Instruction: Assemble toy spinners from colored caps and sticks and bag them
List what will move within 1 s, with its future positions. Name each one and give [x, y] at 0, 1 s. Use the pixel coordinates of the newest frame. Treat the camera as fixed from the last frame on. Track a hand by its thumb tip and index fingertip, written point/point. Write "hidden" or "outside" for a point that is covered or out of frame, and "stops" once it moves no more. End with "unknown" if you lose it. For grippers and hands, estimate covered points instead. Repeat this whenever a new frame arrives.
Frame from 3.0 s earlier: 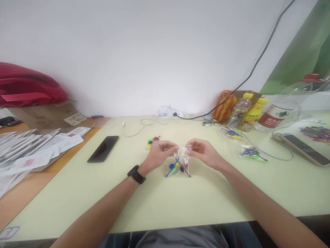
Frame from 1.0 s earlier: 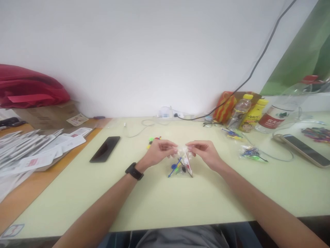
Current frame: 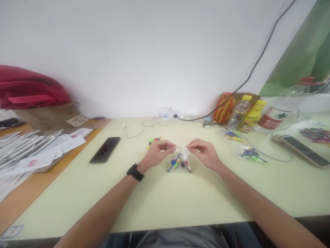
right hand: [188, 149]/[187, 149] [187, 153]/[190, 156]

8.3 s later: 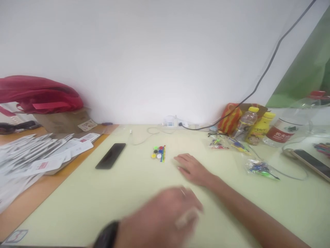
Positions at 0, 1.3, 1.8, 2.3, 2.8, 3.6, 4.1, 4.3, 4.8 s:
blue cap: [160, 152] [185, 164] [180, 162] [174, 155] [168, 148] [182, 173] [182, 173] [183, 173] [185, 175]
blue stick: [162, 155] [191, 172] [189, 166] [190, 163] [190, 158] [196, 160] [201, 160] [206, 155] [206, 155]
black cap: [155, 152] [155, 152] [155, 152] [155, 152] [155, 152] [176, 155] [172, 152] stops
black stick: hidden [196, 155] [197, 153] [197, 152] [197, 154] [203, 154] [207, 154] stops
red cap: [161, 148] hidden [181, 153] stops
green cap: [156, 148] hidden [177, 151] stops
white cap: [159, 156] [176, 161] [177, 161] [177, 161] [177, 161] [177, 160] [175, 156] [176, 153] [176, 153]
yellow cap: [154, 156] [154, 156] [154, 156] [154, 156] [154, 156] [165, 160] [173, 162] hidden hidden
green stick: [164, 156] [194, 174] [193, 175] [193, 175] [193, 175] [198, 174] [195, 164] [201, 165] [201, 165]
left hand: [198, 233]/[211, 231] [182, 165]/[185, 153] [179, 162]/[182, 163] [174, 154]/[180, 153] [171, 149]/[174, 149] [178, 167]/[182, 161] [177, 165]/[180, 158] [181, 174]/[183, 174] [183, 175]/[187, 177]
right hand: [181, 168]/[174, 161] [192, 162]/[187, 156] [195, 164]/[191, 165] [194, 165]/[192, 165] [194, 160]/[192, 163] [198, 161]/[195, 163] [199, 161]/[199, 164] [204, 157]/[204, 159] [203, 158]/[200, 157]

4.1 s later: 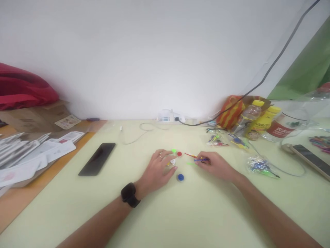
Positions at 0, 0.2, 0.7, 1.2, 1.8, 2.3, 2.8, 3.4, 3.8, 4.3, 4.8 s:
blue stick: [201, 161] [206, 154] [205, 155] [198, 156] [180, 171] [181, 178] stops
left hand: [175, 168]/[178, 160] [180, 178]/[182, 178] [182, 180]/[186, 181] [183, 181]/[185, 176] [179, 173]/[180, 174] [179, 178]/[180, 180] [182, 178]/[184, 178] [183, 182]/[183, 176] [175, 166]/[177, 162] [167, 156]/[172, 154] [171, 159]/[175, 158]
right hand: [199, 162]/[199, 164] [204, 157]/[203, 159] [202, 158]/[198, 156] [199, 157]/[194, 160] [186, 171]/[185, 170] [183, 177]/[186, 174] [182, 175]/[184, 173] [184, 176]/[184, 175] [193, 164]/[192, 167] [195, 157]/[208, 177] [197, 155]/[192, 166]

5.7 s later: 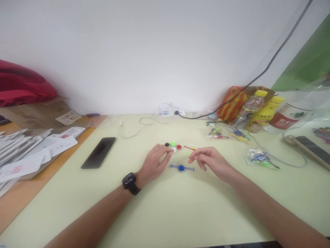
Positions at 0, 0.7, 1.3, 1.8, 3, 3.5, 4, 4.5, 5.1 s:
black stick: [214, 156] [214, 156] [214, 156] [214, 156] [214, 156] [214, 156] [213, 159] [209, 157] [210, 148]
left hand: [171, 154]/[175, 153] [171, 155]/[176, 153] [180, 171]/[184, 165] [180, 171]/[182, 168] [175, 156]/[176, 153] [162, 146]/[163, 147] [162, 148]/[164, 148] [162, 148]/[164, 147] [165, 151]/[166, 149]
right hand: [195, 157]/[190, 160] [189, 162]/[185, 162] [186, 169]/[181, 167] [185, 171]/[181, 171] [198, 150]/[209, 167] [208, 146]/[211, 152] [217, 152]/[216, 155] [216, 157]/[214, 159] [213, 149]/[215, 151]

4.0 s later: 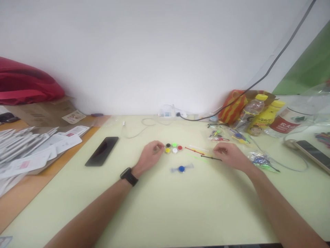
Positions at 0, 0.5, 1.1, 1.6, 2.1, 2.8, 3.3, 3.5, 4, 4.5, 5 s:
black cap: [168, 145] [168, 145] [163, 147] [161, 147] [161, 147] [161, 149] [161, 149] [161, 151] [162, 152] [163, 153] [160, 149]
black stick: [211, 158] [208, 157] [208, 147] [206, 146] [206, 147] [189, 146] [187, 145] [188, 145] [187, 146] [185, 148] [188, 144]
left hand: [163, 148]/[164, 148] [163, 148]/[165, 148] [165, 151]/[167, 149] [165, 150]/[164, 150] [162, 144]/[161, 152] [165, 151]/[165, 152] [166, 152]/[164, 152] [166, 153]/[165, 155] [165, 157]/[167, 157] [165, 158]/[166, 159] [165, 152]/[163, 153]
right hand: [216, 153]/[216, 156] [216, 159]/[214, 161] [213, 150]/[215, 153] [212, 150]/[211, 151] [209, 151]/[206, 152] [193, 147]/[191, 149] [192, 148]/[189, 150] [192, 148]/[189, 150] [191, 150]/[187, 151] [189, 152]/[184, 153] [192, 149]/[188, 150]

